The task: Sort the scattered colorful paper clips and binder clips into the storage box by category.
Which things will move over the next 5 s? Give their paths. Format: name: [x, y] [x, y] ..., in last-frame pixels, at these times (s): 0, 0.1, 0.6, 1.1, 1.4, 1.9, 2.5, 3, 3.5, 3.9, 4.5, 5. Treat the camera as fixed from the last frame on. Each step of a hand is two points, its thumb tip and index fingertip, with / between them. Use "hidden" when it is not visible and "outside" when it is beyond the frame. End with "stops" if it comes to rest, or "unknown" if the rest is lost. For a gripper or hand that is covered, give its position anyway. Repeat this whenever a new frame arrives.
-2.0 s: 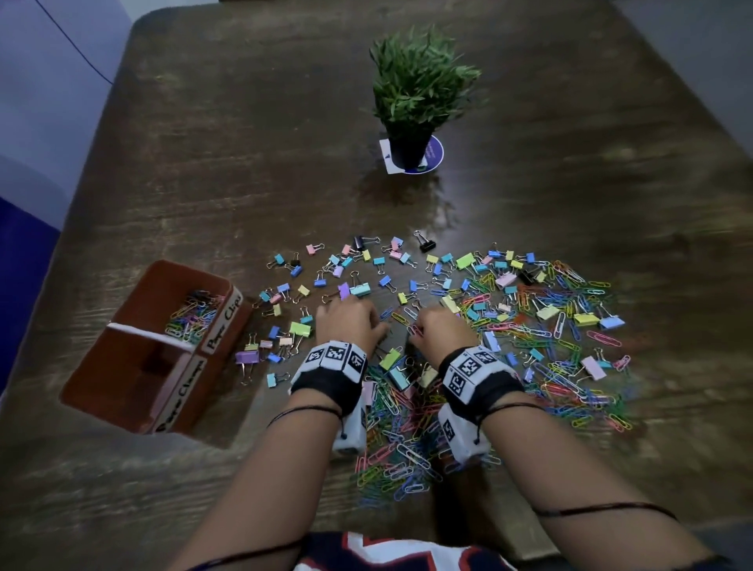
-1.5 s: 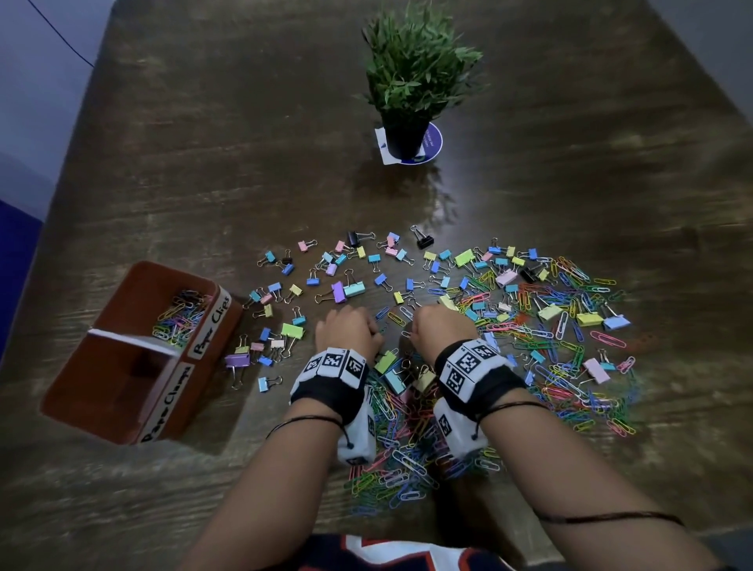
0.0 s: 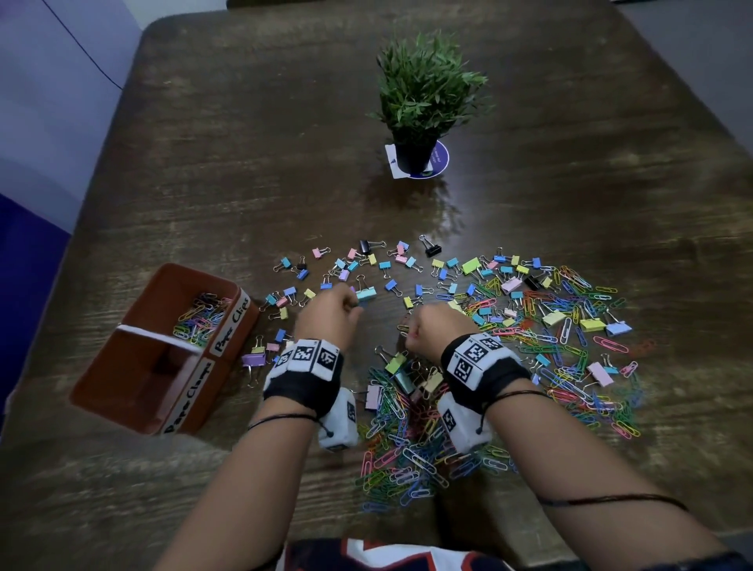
white paper clip: [402, 328] [388, 323] [360, 323] [275, 312] [183, 314] hidden hidden hidden hidden hidden hidden hidden
yellow paper clip: [406, 324] [406, 324] [406, 324] [406, 324] [406, 324] [406, 324] [406, 324] [406, 324] [405, 324] [394, 331] [377, 339] [345, 322]
left hand: [358, 305]/[356, 304] [332, 298]/[329, 299] [203, 299]/[195, 296] [134, 326]/[101, 314] [148, 332]/[113, 317] [156, 317]/[113, 297] [378, 322]/[370, 305] [406, 323]/[403, 317] [402, 319]/[404, 319] [389, 327]/[391, 327] [370, 336]/[372, 338] [341, 322]/[343, 320]
right hand: [410, 338]/[417, 343] [398, 326]/[398, 334] [369, 327]/[369, 330] [285, 316]/[286, 319] [190, 313]/[191, 317] [231, 295]/[227, 295] [413, 317]/[414, 311] [422, 309]/[420, 310] [473, 292]/[456, 295] [448, 312]/[461, 308] [448, 299]/[445, 301] [428, 311]/[426, 310]

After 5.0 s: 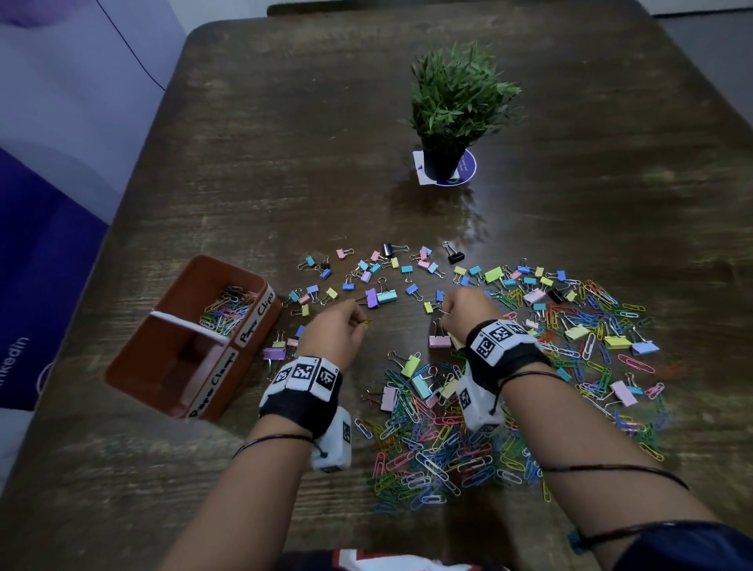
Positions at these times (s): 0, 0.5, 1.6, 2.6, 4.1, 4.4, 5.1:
yellow paper clip: [366, 323] [232, 290] hidden hidden hidden hidden hidden
pale paper clip: [440, 311] [399, 306] hidden hidden hidden hidden hidden
blue paper clip: hidden hidden hidden hidden [412, 356] [415, 358] [386, 318]
left hand: [362, 322]/[365, 320] [222, 288]/[223, 284] [188, 323]/[142, 306] [347, 327]/[348, 313] [421, 361]/[401, 339] [418, 359]/[406, 348] [384, 321]/[382, 320]
right hand: [449, 317]/[447, 316] [403, 313]/[402, 308] [218, 309]/[206, 295] [419, 328]/[409, 326] [445, 361]/[437, 356] [446, 361]/[439, 361] [410, 327]/[409, 324]

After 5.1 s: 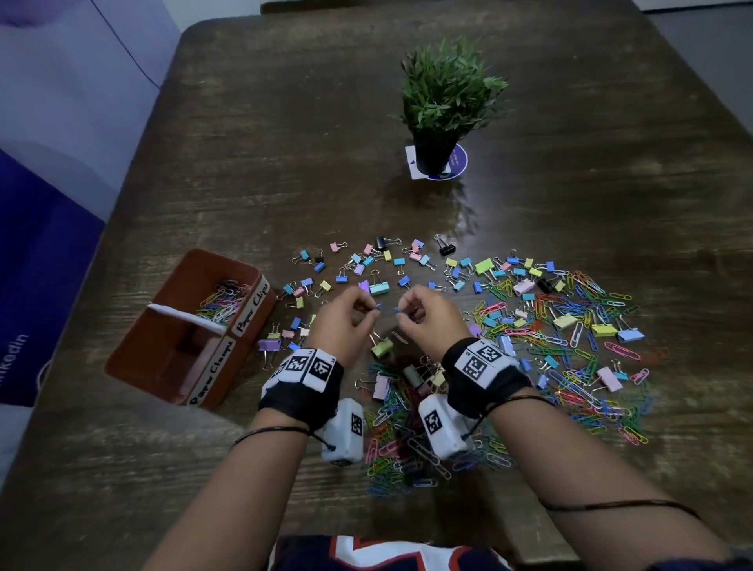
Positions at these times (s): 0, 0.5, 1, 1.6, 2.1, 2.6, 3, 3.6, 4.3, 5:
blue paper clip: [376, 307] [218, 281] hidden hidden hidden hidden hidden hidden hidden hidden
blue paper clip: [395, 311] [335, 319] [303, 310] hidden hidden hidden hidden hidden hidden hidden
white paper clip: hidden hidden hidden [397, 339] [397, 339] [397, 339] [398, 335] [395, 338] [392, 342] [371, 331]
green paper clip: hidden hidden hidden hidden hidden hidden hidden hidden [366, 360] [228, 279]
left hand: [375, 311]/[373, 309] [219, 281]/[211, 274] [177, 307]/[150, 288] [187, 306]/[161, 282] [237, 295]/[227, 269] [352, 357]/[355, 347] [379, 369]/[383, 360] [361, 365]/[361, 364] [357, 364]/[354, 362] [231, 282]/[220, 274]
right hand: [401, 317]/[400, 313] [334, 321]/[333, 319] [307, 313]/[302, 312] [224, 284]/[217, 279] [339, 307]/[332, 304] [410, 340]/[410, 339] [399, 335]/[401, 332] [395, 371]/[396, 372] [399, 345]/[399, 344] [375, 333]/[379, 331]

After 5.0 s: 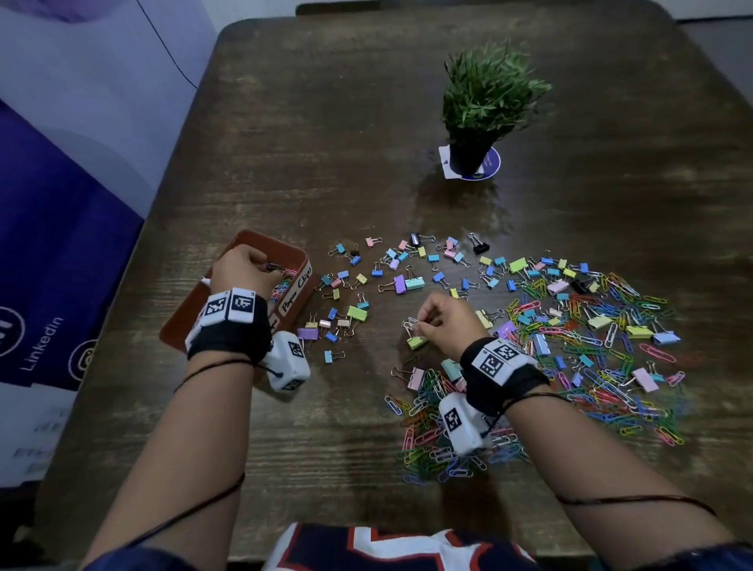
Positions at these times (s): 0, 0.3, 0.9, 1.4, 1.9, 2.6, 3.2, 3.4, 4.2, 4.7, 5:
white paper clip: [412, 323] [405, 318] [276, 274] hidden hidden hidden hidden hidden hidden hidden hidden
white paper clip: [393, 404] [393, 404] [393, 404] [393, 404] [393, 404] [393, 404] [393, 404] [395, 408] [371, 338] [276, 266] hidden
thin colored paper clip: hidden hidden hidden hidden hidden hidden hidden hidden [405, 328] [390, 304] [403, 306]
left hand: [278, 270]/[268, 262] [247, 279]/[229, 269] [234, 307]/[202, 285] [251, 304]/[224, 277] [391, 358]/[387, 347] [396, 375]/[394, 375] [384, 391]/[388, 388] [383, 403]/[397, 399] [366, 341]/[362, 344] [273, 268]/[267, 270] [252, 268]/[241, 259]
right hand: [415, 326]/[420, 323] [409, 322]/[414, 319] [284, 275]/[280, 272] [352, 287]/[346, 288] [439, 354]/[433, 355] [421, 364]/[419, 362] [439, 365]/[435, 366] [440, 365]/[433, 365] [411, 330]/[405, 329] [398, 309]/[390, 308] [409, 314]/[402, 309]

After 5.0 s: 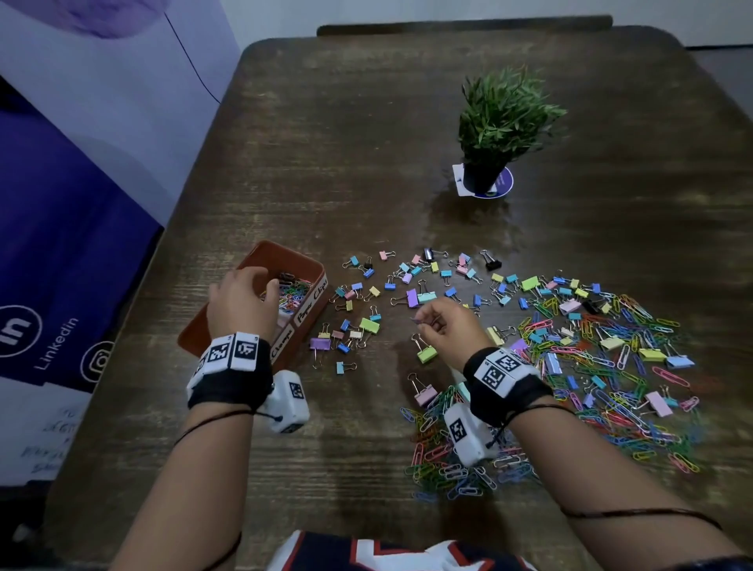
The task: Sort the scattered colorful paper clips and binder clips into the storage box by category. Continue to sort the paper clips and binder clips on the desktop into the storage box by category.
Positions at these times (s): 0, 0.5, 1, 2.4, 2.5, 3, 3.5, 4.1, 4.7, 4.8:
thin colored paper clip: [416, 320] [321, 284] hidden hidden hidden hidden hidden hidden hidden hidden
light green paper clip: hidden hidden hidden hidden hidden [442, 354] [414, 319] [384, 305] hidden hidden
left hand: [271, 278]/[261, 269] [253, 308]/[229, 286] [251, 309]/[227, 287] [411, 419]/[410, 411] [410, 417]/[409, 412] [391, 393]/[392, 391] [289, 284]/[293, 282] [242, 307]/[219, 289] [240, 313]/[212, 291] [240, 313]/[212, 292]
right hand: [422, 328]/[416, 323] [332, 289]/[323, 285] [299, 284]/[281, 279] [447, 401]/[442, 393] [446, 398]/[443, 392] [449, 358]/[447, 356] [421, 324]/[420, 324] [389, 310]/[390, 310] [291, 292]/[273, 288] [302, 293]/[278, 286]

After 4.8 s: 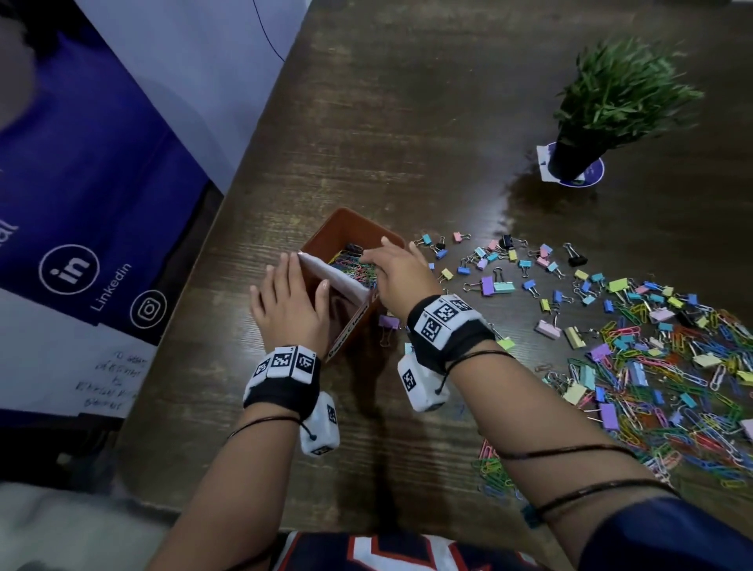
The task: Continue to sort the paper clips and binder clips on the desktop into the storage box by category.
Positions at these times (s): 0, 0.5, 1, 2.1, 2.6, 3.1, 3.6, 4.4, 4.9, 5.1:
light blue paper clip: hidden hidden hidden [512, 377] [512, 348] [501, 323] [431, 273] hidden hidden hidden
left hand: [321, 281]/[290, 256] [401, 293]/[396, 265] [474, 412]/[457, 397] [483, 417]/[483, 410] [470, 358]/[463, 358] [380, 255]/[374, 257] [333, 271]/[300, 241] [342, 276]/[320, 248] [487, 356]/[476, 341] [504, 406]/[496, 387]
right hand: [384, 268]/[359, 257] [481, 311]/[468, 309] [524, 401]/[523, 396] [522, 384]/[522, 385] [519, 356]/[524, 356] [507, 330]/[515, 331] [439, 281]/[443, 282] [452, 279]/[441, 267] [527, 366]/[525, 370] [522, 394]/[525, 389]

